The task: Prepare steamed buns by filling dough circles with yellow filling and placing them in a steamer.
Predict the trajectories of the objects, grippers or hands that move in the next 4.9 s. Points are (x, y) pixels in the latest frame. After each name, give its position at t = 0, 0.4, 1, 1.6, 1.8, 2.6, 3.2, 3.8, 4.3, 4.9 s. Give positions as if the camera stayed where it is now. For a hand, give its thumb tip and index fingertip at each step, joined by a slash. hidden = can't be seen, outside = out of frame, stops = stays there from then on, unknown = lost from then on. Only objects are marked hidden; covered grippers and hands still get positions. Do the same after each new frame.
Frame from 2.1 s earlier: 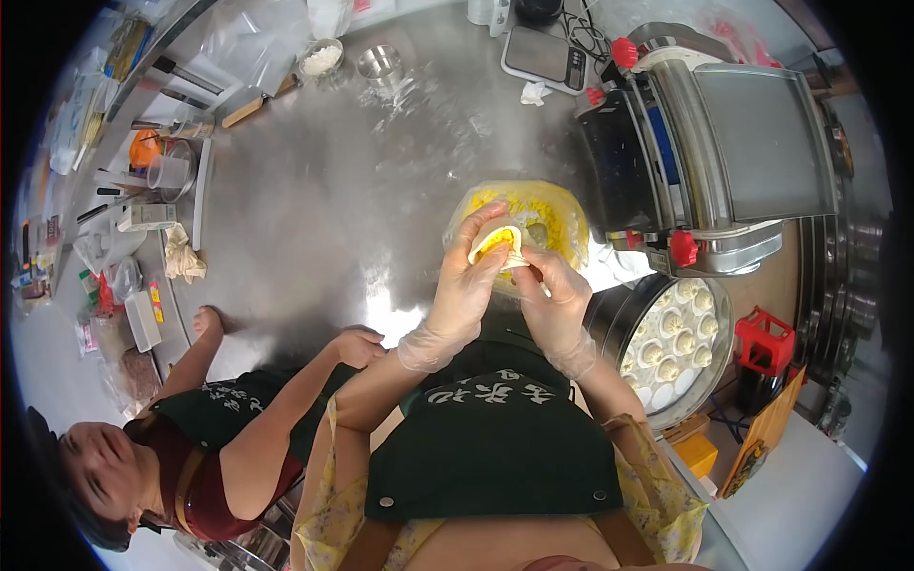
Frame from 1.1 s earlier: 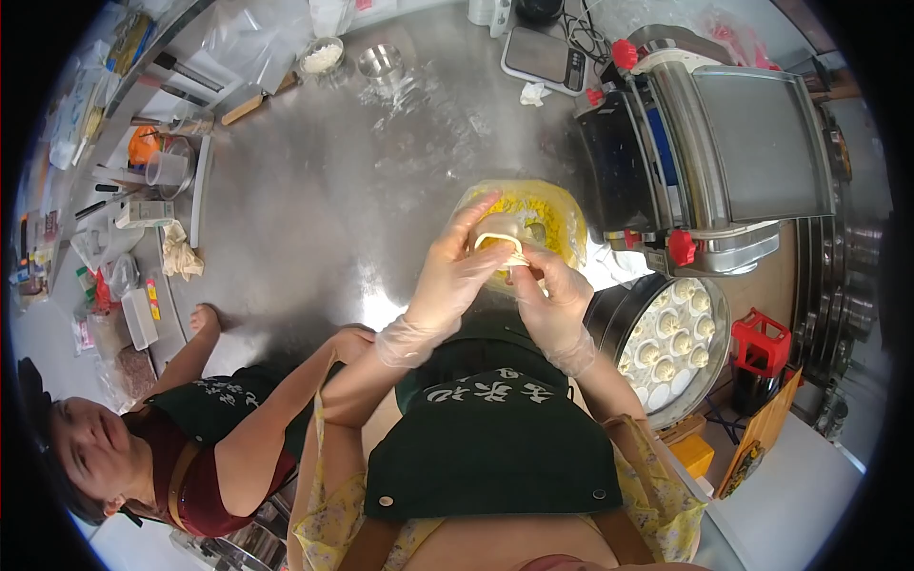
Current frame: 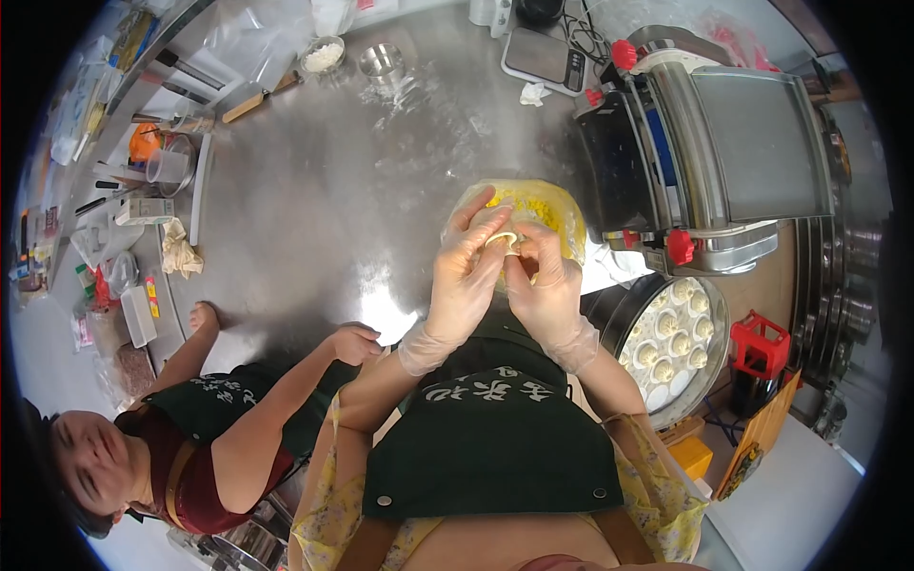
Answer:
filled dough bun: (503, 244) (503, 252) (515, 254) (555, 283) (554, 268) (495, 327) (436, 323) (452, 312) (440, 310) (432, 307)
left hand: (500, 245)/(506, 209) (510, 256)/(511, 206) (478, 210)/(529, 220) (522, 214)/(588, 236) (510, 228)/(573, 228) (469, 372)/(498, 300) (395, 323)/(417, 281) (411, 321)/(429, 339) (392, 309)/(422, 308) (401, 337)/(408, 291)
right hand: (511, 252)/(514, 244) (511, 259)/(517, 241) (537, 286)/(542, 268) (579, 291)/(573, 269) (573, 293)/(566, 274) (503, 348)/(522, 330) (429, 344)/(431, 297) (443, 332)/(452, 278) (448, 327)/(447, 282) (448, 325)/(445, 283)

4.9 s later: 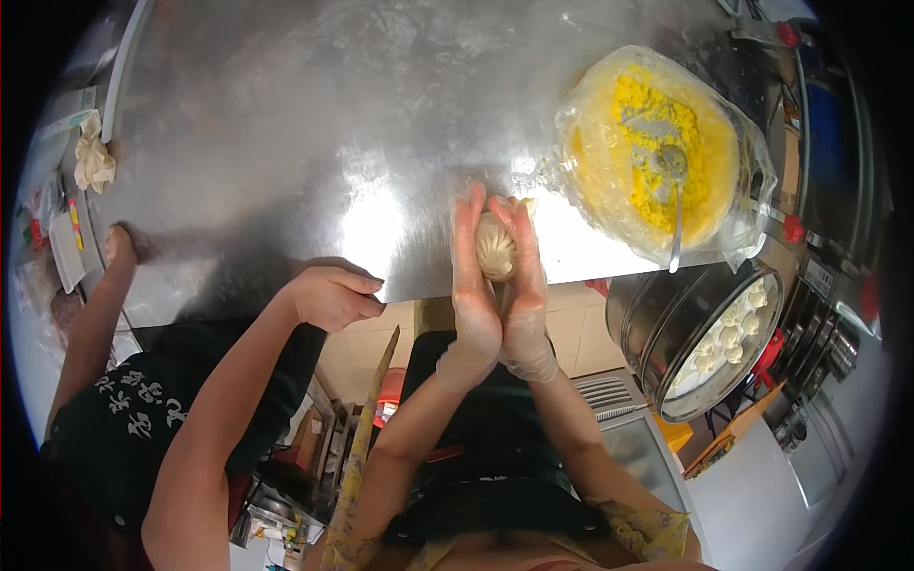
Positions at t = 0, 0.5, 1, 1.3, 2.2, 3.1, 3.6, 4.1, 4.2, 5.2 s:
right hand: (543, 302)/(518, 203) (547, 302)/(520, 204) (557, 294)/(529, 200) (559, 295)/(529, 202) (597, 277)/(619, 250) (641, 147)/(643, 129) (520, 265)/(525, 251) (543, 271)/(533, 255) (538, 275)/(525, 256) (503, 282)/(546, 206)

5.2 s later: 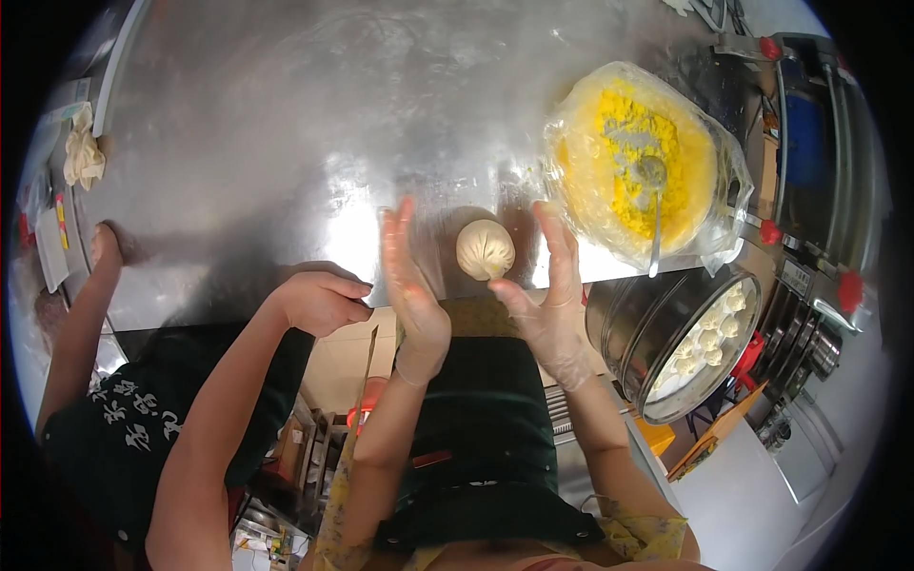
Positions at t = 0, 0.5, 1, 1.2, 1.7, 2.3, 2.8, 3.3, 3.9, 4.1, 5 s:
filled dough bun: (484, 250) (489, 228) (705, 391) (699, 401) (682, 372) (691, 377) stops
metal spoon: (657, 204) (657, 204) (657, 204) (657, 204) (657, 204) (657, 204) (657, 204) (657, 204) (660, 188) (654, 189) (630, 162)
plastic bag of yellow filling: (640, 164) (640, 164) (640, 164) (640, 164) (640, 164) (640, 164) (640, 164) (640, 164) (642, 155) (618, 147) (636, 155)
left hand: (406, 287)/(378, 218) (397, 256)/(381, 211) (408, 269)/(409, 286) (359, 248)/(362, 271) (336, 250)/(341, 282) (561, 339)/(558, 301) (673, 405)/(680, 390) (701, 404)/(704, 380) (625, 199)/(646, 170) (599, 178)/(612, 151) (590, 173)/(584, 160)
right hand: (493, 285)/(535, 213) (483, 266)/(481, 225) (686, 396)/(710, 380) (689, 401)/(705, 395) (673, 374)/(686, 369) (664, 431)/(665, 424) (690, 458)/(692, 442) (734, 421)/(729, 420) (663, 210)/(665, 180) (664, 223)/(669, 205) (636, 209)/(643, 177)

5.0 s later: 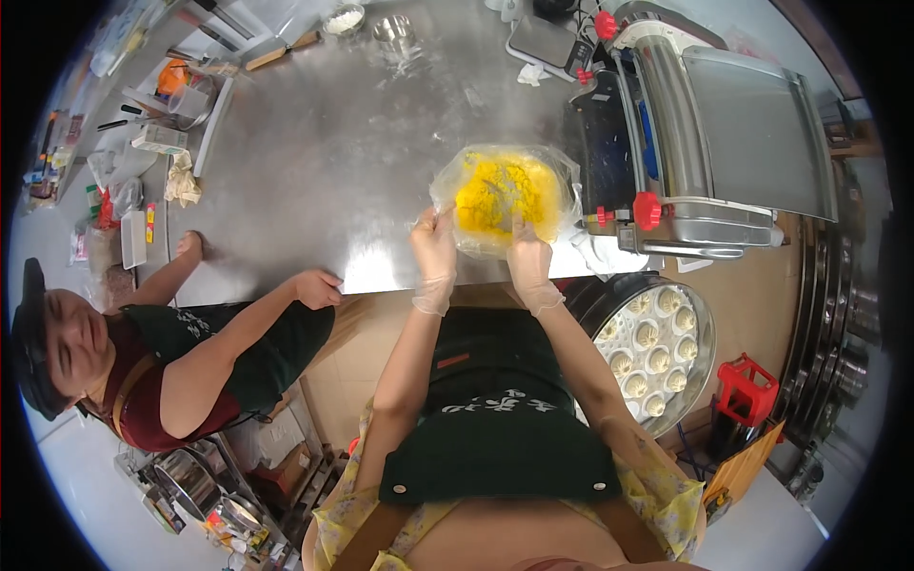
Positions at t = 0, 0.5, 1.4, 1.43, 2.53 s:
metal spoon: (514, 204) (524, 205) (501, 219) (506, 219) (508, 224)
left hand: (447, 209)/(450, 203) (455, 192)/(460, 191) (476, 197)/(477, 196) (475, 197)/(478, 196) (489, 200)/(495, 199)
right hand: (519, 235)/(519, 211) (533, 231)/(531, 219) (505, 250)/(508, 239) (509, 251)/(512, 239) (524, 267)/(523, 235)

